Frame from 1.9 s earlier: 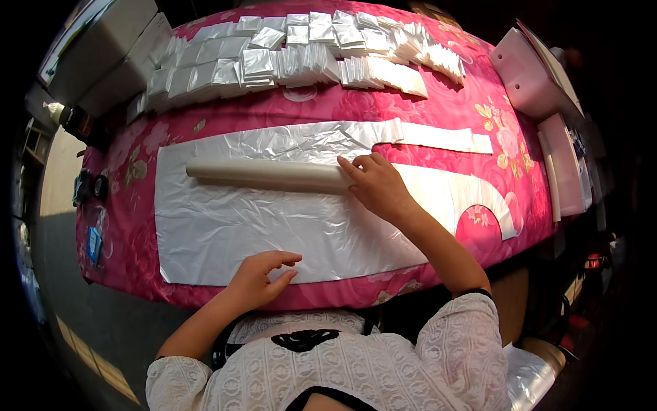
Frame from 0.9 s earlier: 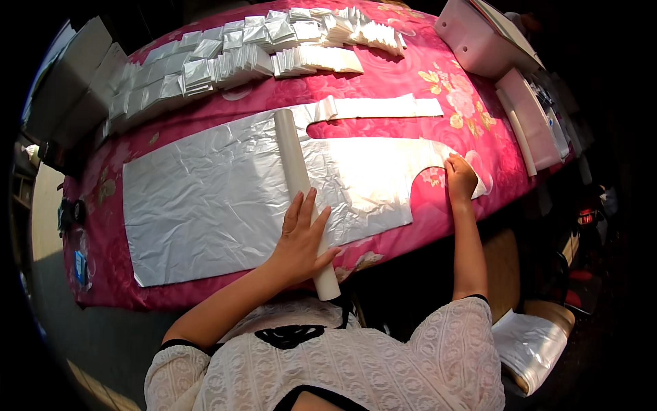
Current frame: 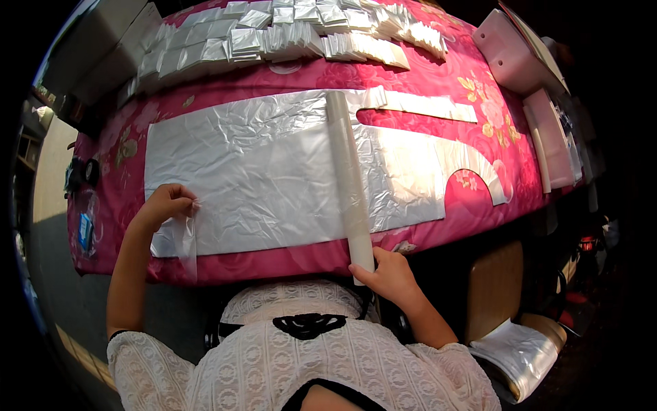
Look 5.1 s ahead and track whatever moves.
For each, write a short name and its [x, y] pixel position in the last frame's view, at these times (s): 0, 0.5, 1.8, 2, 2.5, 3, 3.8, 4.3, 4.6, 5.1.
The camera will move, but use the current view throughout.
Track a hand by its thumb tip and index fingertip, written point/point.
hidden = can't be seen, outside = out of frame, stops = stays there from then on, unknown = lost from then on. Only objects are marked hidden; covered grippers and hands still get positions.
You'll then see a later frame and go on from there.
white plastic pipe: [350, 185] [354, 187] [353, 185] [353, 185] [353, 185] [352, 191] [209, 206] [166, 211] [166, 213] [219, 188]
thin white plastic apron: [262, 175] [259, 173] [268, 173] [270, 169] [256, 170] [251, 177] [211, 182] [174, 181] [172, 173] [232, 147]
left hand: [189, 203]/[193, 201] [280, 187]/[286, 164] [335, 203]/[330, 165] [334, 203]/[330, 166] [345, 202]/[340, 164] [344, 202]/[337, 164] [158, 255]/[150, 233] [187, 284]/[156, 265] [192, 290]/[192, 265] [243, 275]/[246, 250]
right hand: [352, 268]/[367, 261] [356, 271]/[364, 264] [484, 84]/[460, 68] [473, 34]/[431, 21] [119, 194]/[146, 181] [363, 220]/[364, 162] [224, 294]/[192, 264] [150, 229]/[136, 207] [147, 192]/[167, 148] [195, 172]/[208, 156]

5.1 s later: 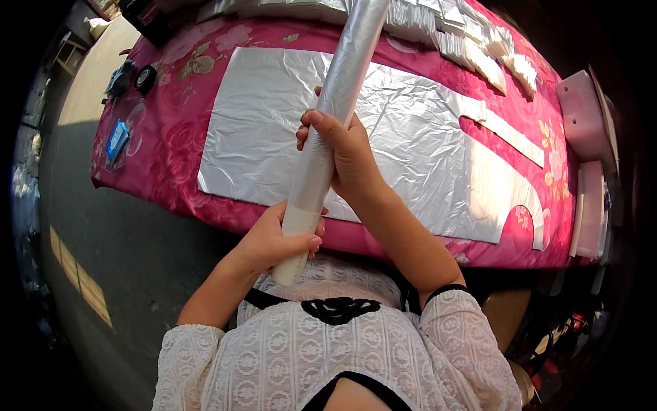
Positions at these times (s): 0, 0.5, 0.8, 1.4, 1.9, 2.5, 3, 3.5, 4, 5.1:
white plastic pipe: [322, 139] [344, 149] [345, 149] [344, 155] [324, 199] [323, 203] [314, 229] [350, 243] [367, 180] [396, 167]
thin white plastic apron: [336, 101] [355, 111] [354, 113] [356, 123] [339, 177] [338, 180] [380, 163] [387, 156] [378, 145] [372, 143]
left hand: [322, 242]/[325, 213] [340, 235]/[338, 224] [344, 239]/[337, 223] [311, 191]/[327, 203] [287, 246]/[300, 250] [290, 251]/[302, 250] [276, 281]/[290, 269] [263, 254]/[278, 231] [345, 261]/[374, 214] [355, 256]/[376, 218]
right hand: [313, 111]/[316, 100] [329, 142]/[332, 128] [332, 146]/[325, 129] [317, 171]/[320, 163] [415, 97]/[406, 97] [394, 127]/[391, 132] [443, 112]/[441, 118] [443, 95]/[440, 100] [412, 90]/[410, 96] [423, 188]/[418, 159]

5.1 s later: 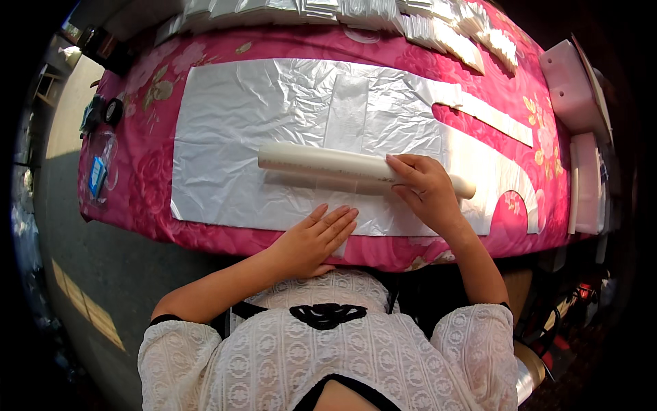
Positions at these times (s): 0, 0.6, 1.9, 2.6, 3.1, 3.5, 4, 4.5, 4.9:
white plastic pipe: [368, 170] [347, 84] [352, 94] stops
thin white plastic apron: [344, 144] [335, 163] [339, 140] [339, 139] [333, 175] [331, 164] [331, 156] [336, 155] [342, 160]
left hand: [336, 264]/[352, 224] [327, 263]/[347, 241] [330, 185]/[314, 134] [331, 187]/[336, 152] [316, 213]/[334, 195] [314, 201]/[323, 165] [315, 163]/[290, 127] [356, 193]/[330, 129] [356, 192]/[325, 128]
right hand: [400, 188]/[390, 158] [369, 89]/[357, 67] [352, 162]/[359, 176] [355, 171]/[345, 145] [355, 203]/[341, 192] [352, 186]/[348, 177] [343, 155]/[349, 168] [343, 152]/[350, 166] [352, 177]/[364, 163]

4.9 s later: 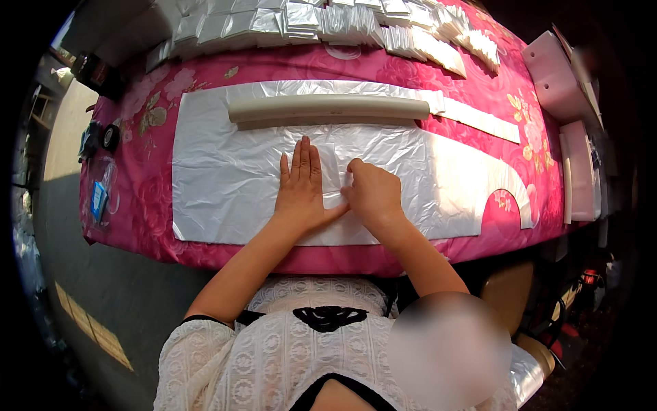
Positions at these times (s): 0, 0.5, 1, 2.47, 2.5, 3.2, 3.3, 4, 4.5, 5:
white plastic pipe: [331, 107] [331, 107] [331, 107] [331, 107] [331, 107] [331, 107] [331, 107] [331, 107] [329, 117] [343, 121]
thin white plastic apron: [331, 175] [297, 224] [333, 207] hidden hidden hidden hidden hidden hidden hidden
bunch of folded white aprons: [425, 46] [425, 46] [425, 46] [402, 42] [399, 40] [386, 30] [387, 29] [386, 27] [369, 27] [386, 29]
left hand: [346, 203]/[312, 145] [263, 276]/[275, 278] [292, 246]/[290, 217] [401, 25]/[397, 35] [398, 25]/[393, 34] [375, 47]/[377, 5] [378, 49]/[378, 8] [296, 93]/[292, 39] [252, 128]/[237, 77] [286, 189]/[268, 133]
right hand: [342, 189]/[351, 175] [262, 236]/[263, 192] [342, 202]/[345, 195] [421, 39]/[411, 41] [418, 37]/[407, 40] [382, 58]/[388, 30] [381, 54]/[388, 30] [388, 40]/[408, 17] [379, 24]/[397, 10] [389, 147]/[387, 117]

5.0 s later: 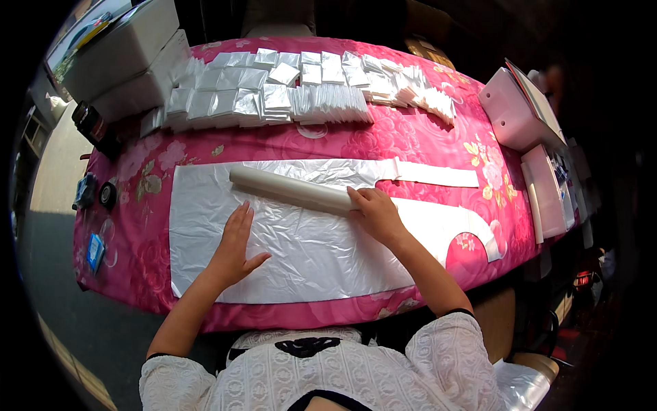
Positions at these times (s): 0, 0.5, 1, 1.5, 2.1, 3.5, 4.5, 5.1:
white plastic pipe: [313, 194] [353, 241] [360, 243] [360, 243] [360, 243] [332, 249] [371, 251] [359, 254]
left hand: [268, 257]/[251, 210] [352, 288]/[351, 241] [358, 277]/[354, 227] [225, 226]/[213, 195] [221, 226]/[211, 196] unknown
right hand: [354, 214]/[350, 188] [371, 268]/[372, 247] [421, 192]/[425, 181] [370, 180]/[374, 164] [446, 183]/[444, 172] [327, 264]/[331, 220] [367, 265]/[382, 220] [464, 228]/[468, 215]

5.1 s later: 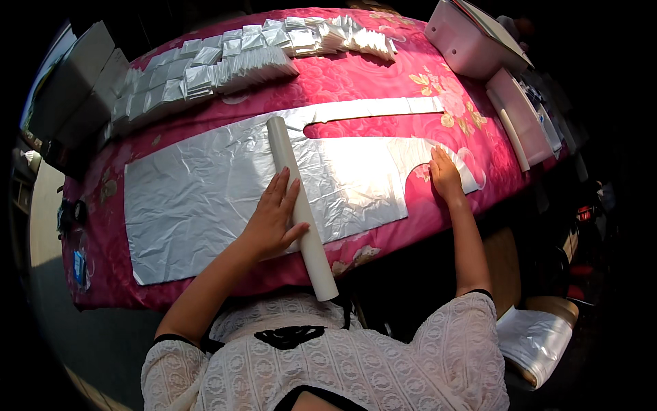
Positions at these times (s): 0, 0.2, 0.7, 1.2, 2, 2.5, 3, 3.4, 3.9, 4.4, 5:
white plastic pipe: [300, 206] [307, 205] [306, 203] [310, 204] [314, 209] [312, 204] [312, 204] [312, 204] [313, 209] [213, 232] [164, 249]
thin white plastic apron: [265, 190] [268, 191] [261, 191] [240, 198] [235, 197] [235, 194] [224, 194] [228, 193] [217, 200] [210, 205] [170, 213]
left hand: [304, 226]/[298, 180] [316, 222]/[311, 180] [301, 211]/[304, 205] [169, 223]/[170, 225] [300, 210]/[293, 176] [299, 211]/[291, 176] [300, 211]/[291, 178] [310, 209]/[300, 176] [308, 207]/[291, 169] [144, 234]/[143, 212] [159, 302]/[147, 282]
right hand: [431, 163]/[433, 149] [453, 165]/[453, 160] [302, 249]/[298, 226] [322, 273]/[340, 273] [323, 270]/[344, 276] [328, 98]/[315, 109] [298, 35]/[277, 39] [133, 245]/[141, 218] [320, 217]/[312, 183] [208, 323]/[186, 305] [156, 256]/[144, 232]

